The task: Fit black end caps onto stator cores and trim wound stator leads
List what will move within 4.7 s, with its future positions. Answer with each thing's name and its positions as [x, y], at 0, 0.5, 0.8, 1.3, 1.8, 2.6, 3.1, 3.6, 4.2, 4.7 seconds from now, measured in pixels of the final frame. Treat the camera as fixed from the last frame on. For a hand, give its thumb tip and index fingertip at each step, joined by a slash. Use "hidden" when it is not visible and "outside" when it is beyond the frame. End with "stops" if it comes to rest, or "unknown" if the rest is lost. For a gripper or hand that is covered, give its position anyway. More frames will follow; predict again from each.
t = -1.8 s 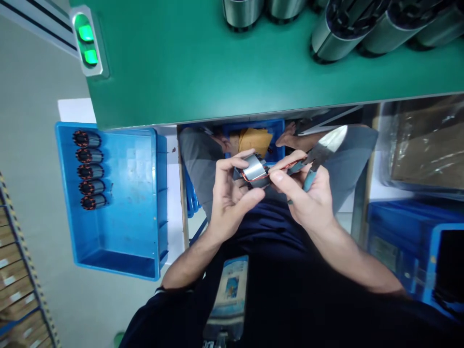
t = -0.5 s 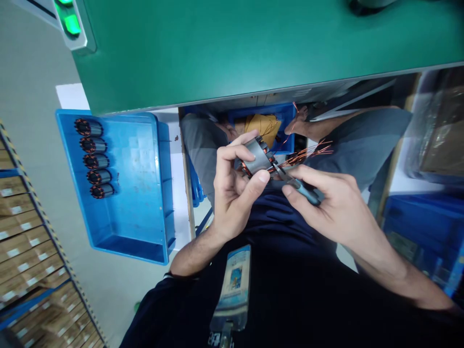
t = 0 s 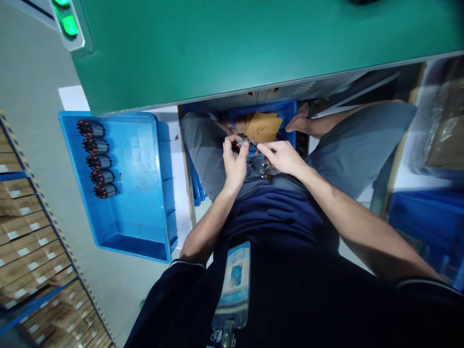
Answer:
copper-wound stator: [245, 147] [240, 144] [255, 153] [258, 167] [259, 167] [258, 168] [260, 168] [260, 169] [260, 170] [267, 176]
blue-handled wire cutters: [262, 149] [268, 140] [278, 147] [300, 174] [364, 129] [303, 187] [298, 173] [303, 181] [296, 174] [301, 181]
right hand: [254, 146]/[260, 159] [253, 137]/[261, 150] [258, 165]/[262, 165] [271, 190]/[269, 172] [300, 149]/[306, 156] [301, 187]/[277, 162] [294, 179]/[271, 156] [299, 184]/[274, 158] [293, 178]/[271, 153] [298, 185]/[274, 153]

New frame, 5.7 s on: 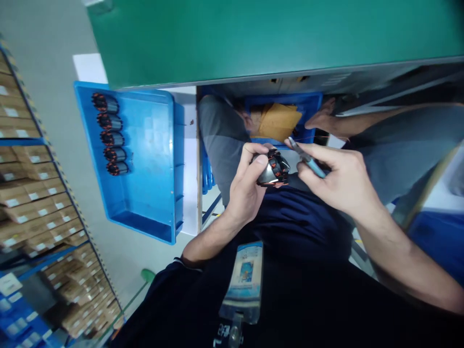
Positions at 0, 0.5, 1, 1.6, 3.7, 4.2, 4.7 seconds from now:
copper-wound stator: [273, 169] [108, 192] [118, 184] [128, 189] hidden hidden hidden
blue-handled wire cutters: [307, 159] [261, 176] [240, 185] [197, 202] hidden hidden hidden
left hand: [267, 153]/[264, 155] [129, 188]/[108, 183] [129, 186]/[107, 179] [140, 190]/[111, 192] [463, 257]/[456, 219] unknown

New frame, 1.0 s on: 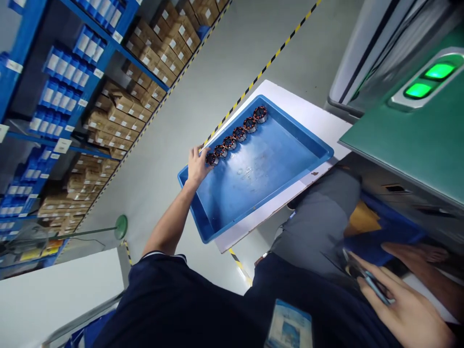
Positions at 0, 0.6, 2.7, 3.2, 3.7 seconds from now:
blue-handled wire cutters: [366, 276] [343, 268] hidden hidden hidden
left hand: [215, 165]/[209, 150] [218, 174]/[201, 159] unknown
right hand: [356, 276]/[349, 256] [345, 280]/[345, 236] unknown

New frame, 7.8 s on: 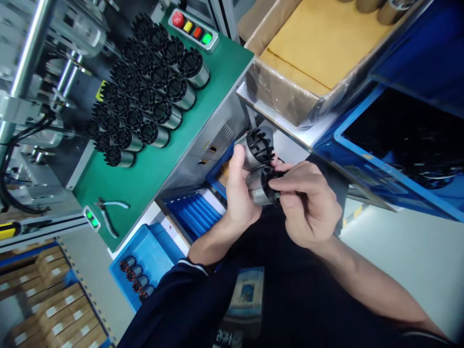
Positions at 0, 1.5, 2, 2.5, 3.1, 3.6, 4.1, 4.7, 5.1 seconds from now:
steel stator core: [250, 153] hidden [256, 188] [265, 188] [272, 188] [278, 169] [256, 175] [265, 175] [275, 180]
steel stator core: [257, 188] [274, 185] [272, 208] [274, 209] [276, 210] [293, 207] [268, 210] stops
black plastic end cap: [261, 146] hidden hidden hidden hidden [266, 168] [243, 174] [249, 177] [258, 181]
black plastic end cap: [272, 186] [285, 175] hidden hidden hidden hidden hidden hidden hidden
black plastic end cap: hidden hidden hidden hidden hidden [305, 167] [278, 173] [286, 177] [291, 180]
right hand: [282, 198]/[270, 186] [254, 210]/[280, 165] [261, 223]/[267, 185] [381, 133]/[357, 133] [408, 122]/[403, 108] [316, 162]/[319, 148] [272, 203]/[279, 147] [280, 206]/[291, 154] [275, 206]/[290, 160]

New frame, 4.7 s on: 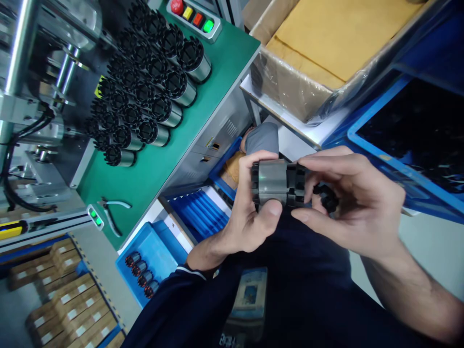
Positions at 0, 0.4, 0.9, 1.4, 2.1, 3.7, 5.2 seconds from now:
steel stator core: [273, 183] [284, 187] [255, 173] [231, 167] [200, 186] [223, 181] hidden
steel stator core: [277, 219] [278, 219] [280, 218] [249, 204] [242, 198] [242, 202] hidden
black plastic end cap: [255, 184] [264, 188] hidden hidden hidden hidden hidden
black plastic end cap: [297, 185] [302, 189] [270, 172] [246, 166] [209, 186] [231, 177] hidden
black plastic end cap: [327, 198] [319, 194] [308, 203] [282, 201] [263, 200] [254, 196] hidden
left hand: [285, 199]/[276, 157] [296, 209]/[286, 163] [286, 186]/[292, 187] [216, 172]/[268, 168] [177, 204]/[231, 153] [203, 178]/[253, 173] [225, 67]/outside
right hand: [288, 215]/[304, 161] [282, 214]/[302, 167] [271, 210]/[283, 174] [283, 197]/[285, 173] [257, 223]/[277, 185] [250, 209]/[248, 183] unknown

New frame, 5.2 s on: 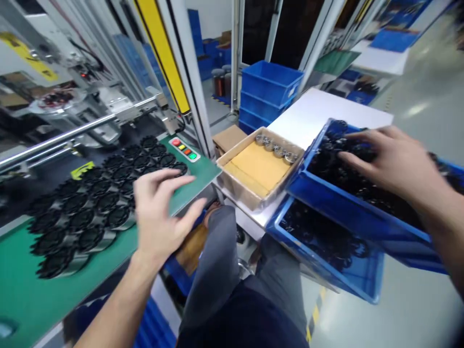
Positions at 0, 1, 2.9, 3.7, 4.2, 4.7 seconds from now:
steel stator core: [260, 140] [265, 137] hidden hidden [223, 254] [212, 261]
steel stator core: [269, 145] [269, 143] hidden hidden [227, 286] [221, 288]
black plastic end cap: hidden hidden [241, 272] [240, 278] [233, 244] [220, 247]
black plastic end cap: hidden hidden [258, 312] [252, 312] [252, 288] [235, 286]
black plastic end cap: hidden hidden [272, 323] [265, 325] [284, 307] [271, 330]
left hand: [200, 200]/[194, 179] [273, 138]/[266, 138] unknown
right hand: [339, 150]/[346, 140] [343, 152]/[333, 134] [237, 304]/[247, 263] [234, 304]/[246, 268] [255, 290]/[263, 280] [236, 312]/[236, 268]

